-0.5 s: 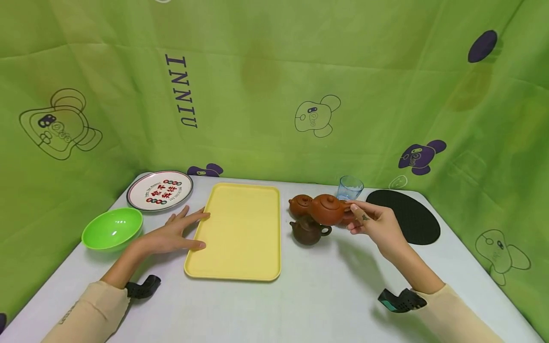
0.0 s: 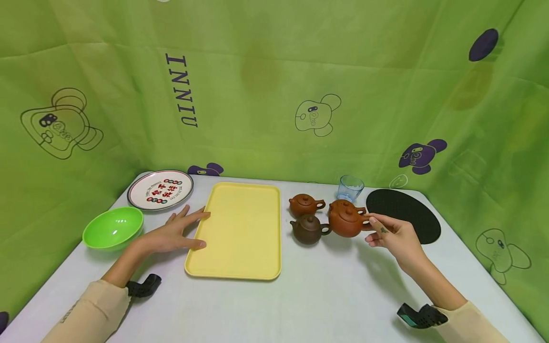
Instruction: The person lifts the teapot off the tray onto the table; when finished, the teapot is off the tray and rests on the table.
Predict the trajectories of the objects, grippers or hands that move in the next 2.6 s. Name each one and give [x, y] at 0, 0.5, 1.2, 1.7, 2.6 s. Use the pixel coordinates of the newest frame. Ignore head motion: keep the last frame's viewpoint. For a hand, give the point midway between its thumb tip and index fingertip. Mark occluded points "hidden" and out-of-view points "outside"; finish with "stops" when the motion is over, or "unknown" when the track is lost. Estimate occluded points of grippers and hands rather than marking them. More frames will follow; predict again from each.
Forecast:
reddish-brown clay teapot: [347, 221] [351, 231] [350, 236] stops
right hand: [369, 218] [373, 228] [370, 233] stops

